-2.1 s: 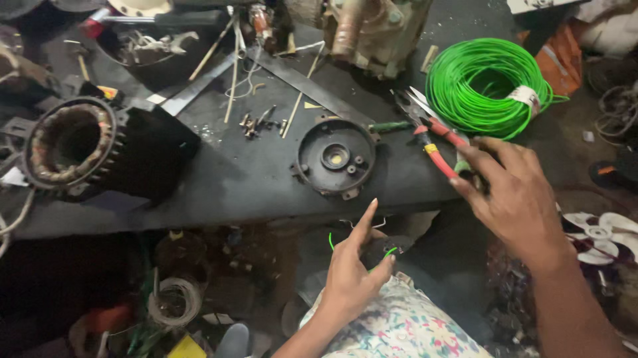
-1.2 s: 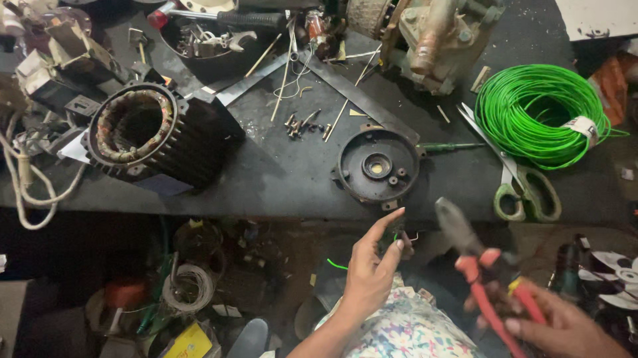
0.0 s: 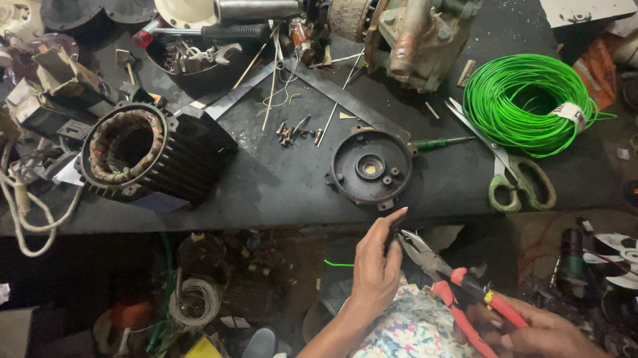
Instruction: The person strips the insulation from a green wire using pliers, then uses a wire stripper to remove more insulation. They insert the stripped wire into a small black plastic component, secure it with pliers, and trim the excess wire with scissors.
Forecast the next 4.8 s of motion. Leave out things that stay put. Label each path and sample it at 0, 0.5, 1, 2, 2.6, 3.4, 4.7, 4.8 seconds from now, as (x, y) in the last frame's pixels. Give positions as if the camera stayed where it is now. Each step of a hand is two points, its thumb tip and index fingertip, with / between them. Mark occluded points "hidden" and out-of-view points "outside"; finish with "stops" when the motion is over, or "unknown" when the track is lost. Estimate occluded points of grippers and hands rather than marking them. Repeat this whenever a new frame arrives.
red-handled pliers: (455, 283) (450, 285) (447, 285) (486, 146) (473, 148) stops
small black plastic component: (393, 238) (393, 235) (395, 234) (410, 254) (428, 299) (443, 304) (437, 298) (437, 298)
short green wire: (342, 265) (344, 263) (347, 259) (362, 263) (432, 302) (439, 312) (434, 303) (434, 302)
left hand: (394, 245)/(403, 210) (397, 242)/(401, 210) (397, 240)/(404, 209) (427, 264)/(415, 209) (434, 319)/(435, 243) (451, 320)/(452, 251) (445, 317)/(445, 253) (444, 316)/(443, 253)
right hand: (518, 345)/(482, 298) (502, 339)/(473, 306) (505, 340)/(476, 310) (486, 191)/(488, 148) (455, 310)/(441, 290) (480, 318)/(456, 300) (457, 312)/(450, 293) (455, 310)/(449, 293)

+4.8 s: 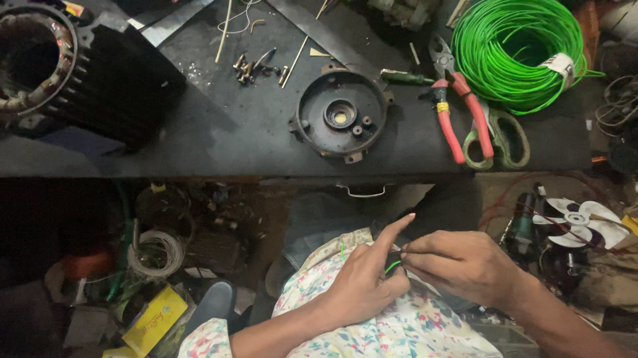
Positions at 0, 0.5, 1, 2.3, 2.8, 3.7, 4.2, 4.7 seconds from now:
red-handled pliers: (454, 99) (454, 99) (447, 92) (437, 214) (410, 217) (413, 221) (414, 223) (452, 183)
small black plastic component: (396, 262) (392, 255) (347, 229) (325, 215) (333, 213) (339, 211) (340, 212) (348, 216)
short green wire: (392, 266) (383, 256) hidden (361, 252) (367, 248) (368, 244) (366, 240) (369, 216)
left hand: (401, 280)/(407, 216) (389, 265)/(392, 203) (357, 242)/(368, 190) (332, 226)/(338, 172) (338, 225)/(341, 170) (343, 223)/(341, 169) (342, 225)/(340, 165) (366, 222)/(340, 162)
right hand: (412, 275)/(408, 257) (412, 254)/(404, 236) (438, 145)/(441, 123) (463, 268)/(441, 224) (440, 253)/(440, 213) (464, 239)/(447, 209) (446, 257)/(444, 222) (483, 223)/(481, 183)

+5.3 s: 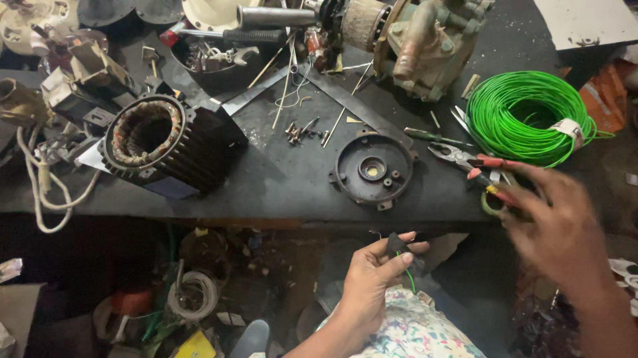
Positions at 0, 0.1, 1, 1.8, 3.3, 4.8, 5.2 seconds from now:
small black plastic component: (403, 254) (406, 254) (421, 259) (427, 277) (422, 271) (438, 300) (451, 323)
short green wire: (412, 279) (414, 279) (475, 272) (442, 281) (440, 295) (424, 319) (452, 312)
left hand: (411, 257)/(414, 235) (414, 257)/(417, 235) (410, 251)/(430, 233) (410, 254)/(439, 250) (418, 264)/(434, 254) (428, 288)/(431, 251) (439, 300)/(445, 254)
right hand: (505, 220)/(505, 183) (494, 239)/(494, 211) (500, 296)/(497, 288) (449, 267)/(445, 252) (439, 281)/(421, 248) (444, 351)/(445, 329) (460, 322)/(465, 306)

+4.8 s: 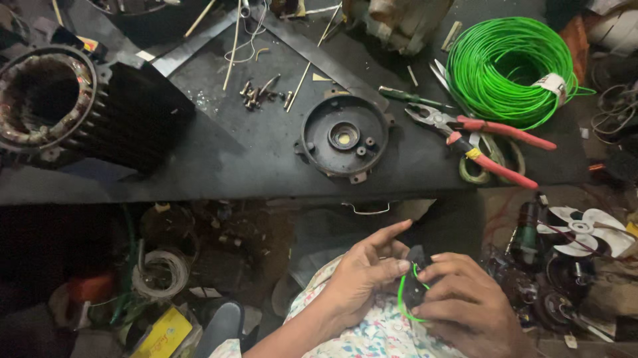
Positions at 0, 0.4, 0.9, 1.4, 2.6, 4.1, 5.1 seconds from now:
small black plastic component: (416, 278) (429, 303) (421, 271) (421, 280) (450, 284) (467, 265) (434, 247)
short green wire: (402, 300) (431, 292) (422, 259) (419, 272) (451, 278) (443, 271) (441, 259)
left hand: (406, 268)/(408, 226) (418, 281)/(423, 229) (415, 273)/(417, 212) (411, 277)/(417, 225) (427, 286)/(429, 221) (437, 263)/(444, 210) (437, 249)/(441, 247)
right hand: (421, 331)/(423, 311) (438, 302)/(445, 286) (452, 263)/(445, 250) (424, 264)/(416, 251) (435, 304)/(427, 249) (452, 284)/(448, 241) (439, 276)/(438, 262)

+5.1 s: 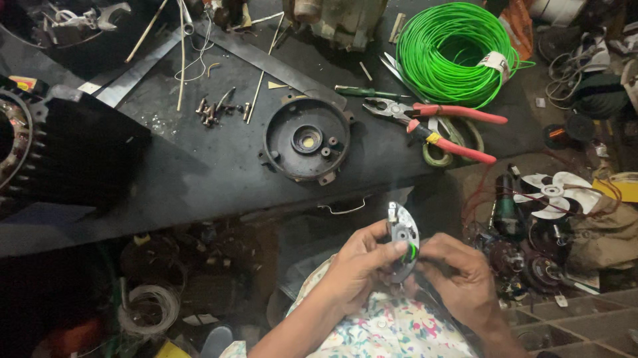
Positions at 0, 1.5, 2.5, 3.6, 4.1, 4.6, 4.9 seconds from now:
small black plastic component: (402, 242) (400, 241) (388, 242) (392, 243) (384, 240) (386, 236) (382, 226)
short green wire: (412, 253) (421, 226) (396, 211) (400, 261) (393, 254) (414, 223) (399, 206)
left hand: (403, 244)/(409, 240) (408, 244)/(411, 234) (395, 244)/(396, 231) (393, 244)/(397, 239) (386, 235)/(393, 236) (386, 235)/(397, 224) (387, 233)/(390, 205)
right hand: (414, 269)/(410, 255) (424, 259)/(422, 245) (412, 264)/(412, 248) (405, 255)/(407, 236) (403, 268)/(394, 239) (412, 256)/(404, 219) (412, 257)/(407, 232)

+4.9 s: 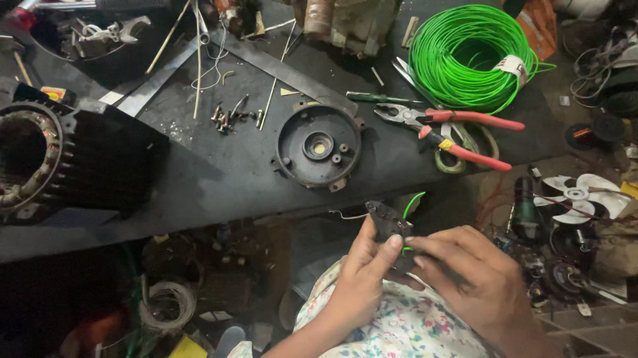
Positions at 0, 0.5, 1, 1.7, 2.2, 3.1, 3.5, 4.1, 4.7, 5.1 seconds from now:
small black plastic component: (391, 233) (388, 235) (383, 233) (375, 241) (372, 247) (381, 306) (398, 295) (405, 291) (409, 299) (414, 301)
short green wire: (408, 213) (407, 211) (393, 203) (406, 206) (408, 209) (401, 248) (401, 259) (397, 288) (404, 296) (409, 299)
left hand: (395, 240)/(399, 212) (393, 240)/(388, 214) (391, 240)/(389, 215) (379, 243)/(395, 227) (371, 250)/(379, 213) (367, 317)/(385, 250) (385, 295)/(389, 234) (392, 293)/(385, 222) (396, 296)/(392, 230) (402, 300)/(399, 231)
right hand: (420, 264)/(416, 239) (411, 267)/(409, 253) (410, 255)/(410, 242) (407, 241)/(411, 231) (395, 255)/(387, 242) (397, 309)/(396, 294) (399, 294)/(406, 279) (409, 298)/(412, 276) (420, 301)/(414, 282) (416, 299)/(418, 289)

